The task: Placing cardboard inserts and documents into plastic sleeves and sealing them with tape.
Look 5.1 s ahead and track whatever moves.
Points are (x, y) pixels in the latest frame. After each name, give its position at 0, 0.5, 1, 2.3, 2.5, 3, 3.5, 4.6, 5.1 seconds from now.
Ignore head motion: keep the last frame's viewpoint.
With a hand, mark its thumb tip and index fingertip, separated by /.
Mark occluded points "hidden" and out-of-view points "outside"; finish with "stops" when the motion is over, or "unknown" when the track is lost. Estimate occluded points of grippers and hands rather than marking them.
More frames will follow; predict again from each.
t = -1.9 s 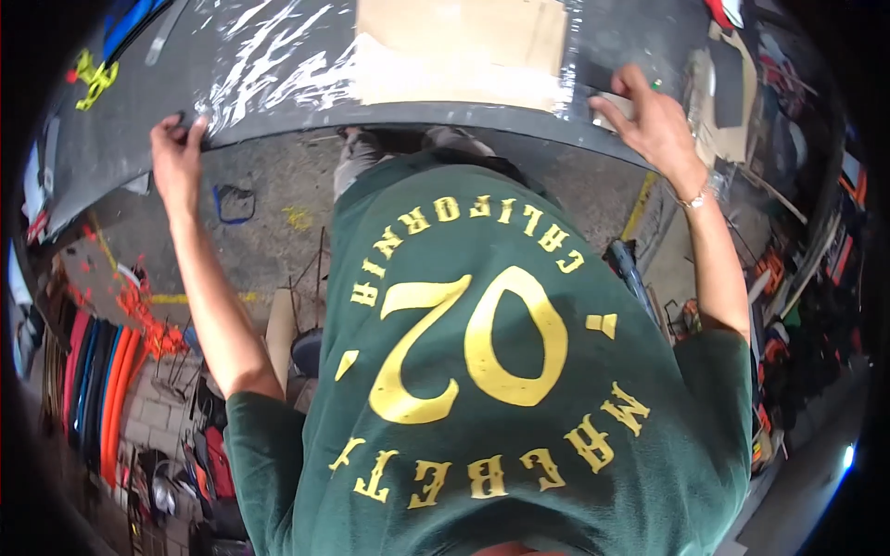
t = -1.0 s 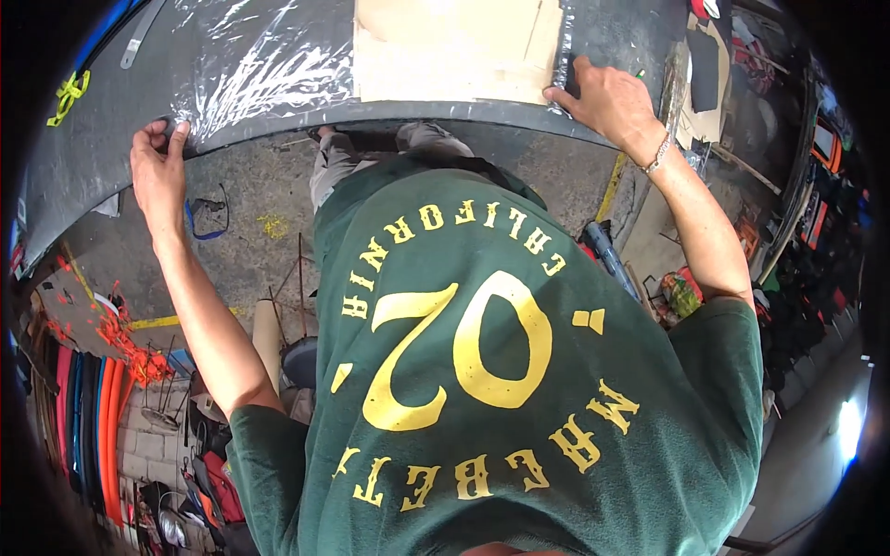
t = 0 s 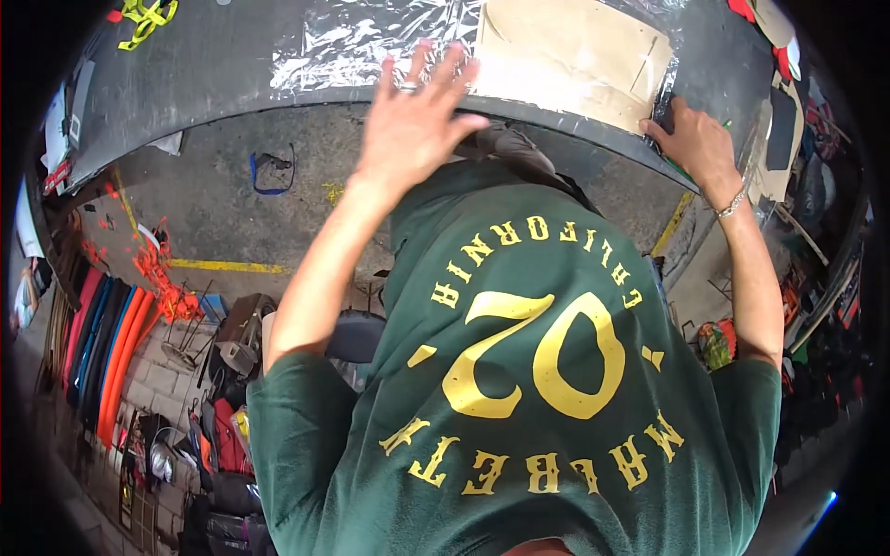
roll of clear tape: hidden hidden hidden (637, 125) (640, 126) (671, 150) (686, 174) (684, 193) (690, 191)
grey utility knife: hidden hidden outside outside outside outside hidden (642, 205) (644, 216)
left hand: (487, 124)/(477, 64) (465, 115)/(442, 55) (587, 156)/(608, 118) (612, 106)/(625, 92) (596, 96)/(625, 90) (640, 135)/(659, 129) (663, 162)/(677, 159) (665, 179)/(669, 162) (670, 179)/(674, 163)
right hand: (649, 122)/(686, 125) (646, 123)/(678, 116) (635, 117)/(665, 109) (632, 109)/(653, 99) (630, 122)/(649, 114) (661, 159)/(678, 148) outside (607, 214)/(625, 214) (616, 222)/(624, 224)

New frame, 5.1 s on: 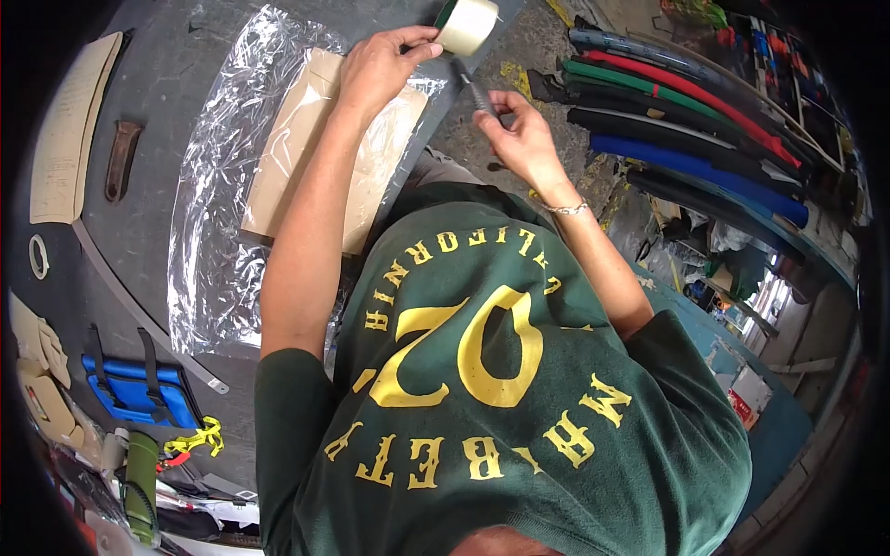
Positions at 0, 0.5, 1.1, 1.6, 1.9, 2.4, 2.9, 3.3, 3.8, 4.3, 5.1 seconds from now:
roll of clear tape: (466, 24) (452, 19) (440, 18) (435, 17) (427, 12) (412, 3) outside stops
grey utility knife: (477, 95) (487, 20) (498, 32) stops
left hand: (445, 49)/(432, 32) (439, 41)/(427, 26) (432, 33)/(428, 26) (427, 25)/(427, 18) (430, 24)/(427, 17) (398, 8)/(379, 4) outside (420, 69)/(441, 34) (425, 66)/(429, 56) (422, 67)/(433, 55) (421, 72)/(419, 68)
right hand: (480, 116)/(489, 101) (489, 28)/(509, 4) (433, 79)/(463, 58) (441, 81)/(439, 64) (447, 80)/(443, 67) (445, 84)/(442, 65) (442, 86)/(452, 56) (440, 86)/(445, 76) stops

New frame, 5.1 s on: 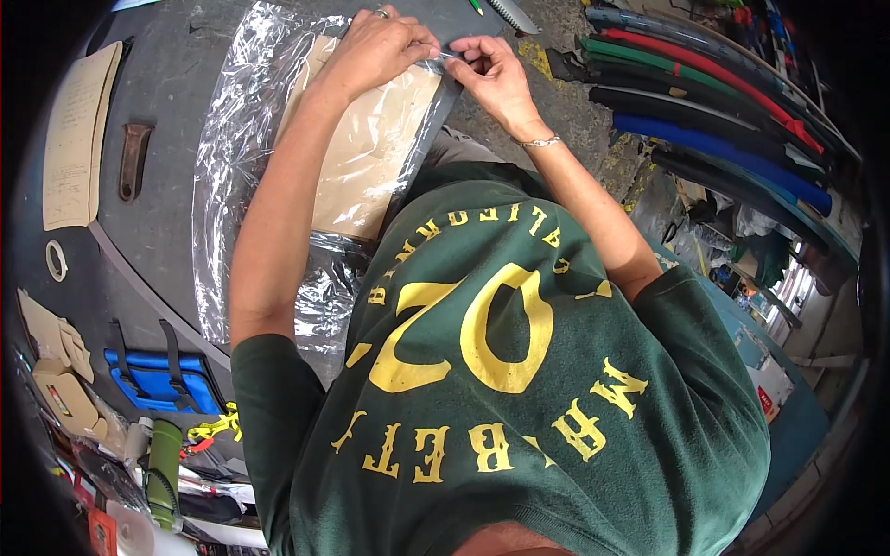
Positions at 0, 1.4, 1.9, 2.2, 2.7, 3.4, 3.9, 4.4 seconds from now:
left hand: (430, 53)/(428, 49) (304, 282)/(271, 292) (289, 277)/(251, 290) (364, 220)/(322, 210) (332, 274)/(296, 278) (332, 282)/(294, 286) (339, 279)/(293, 293) (340, 278)/(295, 289)
right hand: (450, 62)/(453, 51) (391, 67)/(395, 59) (394, 75)/(383, 62) (368, 182)/(327, 182) unknown

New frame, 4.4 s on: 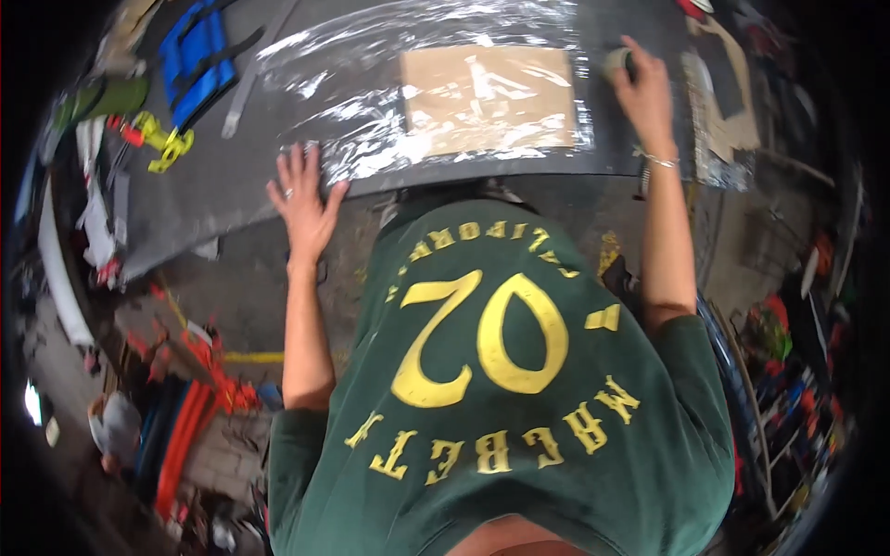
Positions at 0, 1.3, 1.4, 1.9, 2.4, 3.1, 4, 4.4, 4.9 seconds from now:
clear plastic sleeve with cardboard insert: (428, 90) (418, 107) (422, 108) (417, 111) (416, 108) (418, 112) (418, 112) (420, 115) (424, 117)
left hand: (348, 183)/(316, 148) (285, 188)/(256, 186) (287, 187)/(256, 185) (292, 188)/(257, 181) (287, 192)/(261, 179) (285, 191)/(270, 177) (287, 193)/(275, 178) stops
right hand: (624, 66)/(629, 35) (575, 130)/(600, 109) (575, 133)/(600, 111) (573, 139)/(578, 137) (568, 144)/(570, 141) (570, 146)/(572, 142) (571, 154)/(579, 146) (584, 140)/(580, 142) (585, 151)/(589, 150)

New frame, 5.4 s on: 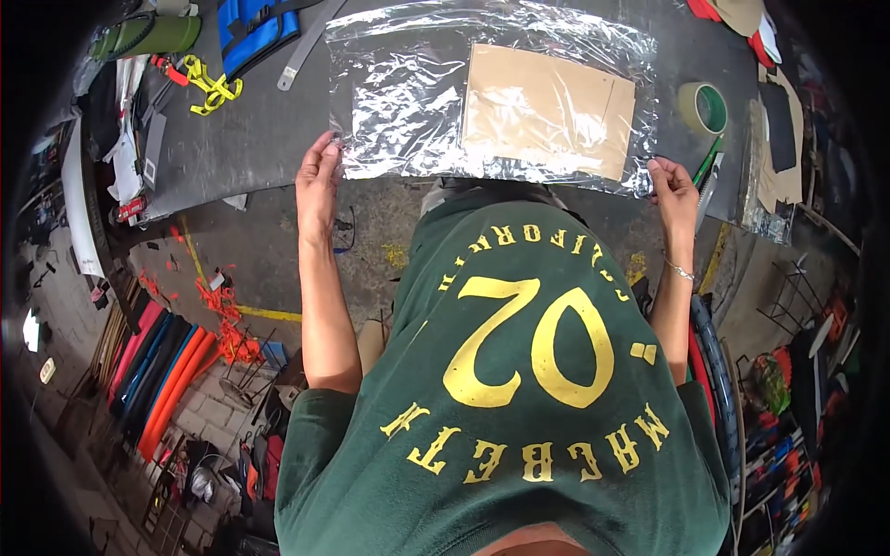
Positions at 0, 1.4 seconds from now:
clear plastic sleeve with cardboard insert: (494, 97) (552, 46)
left hand: (336, 144)/(337, 131) outside
right hand: (655, 162)/(658, 161) (580, 83)/(569, 77)

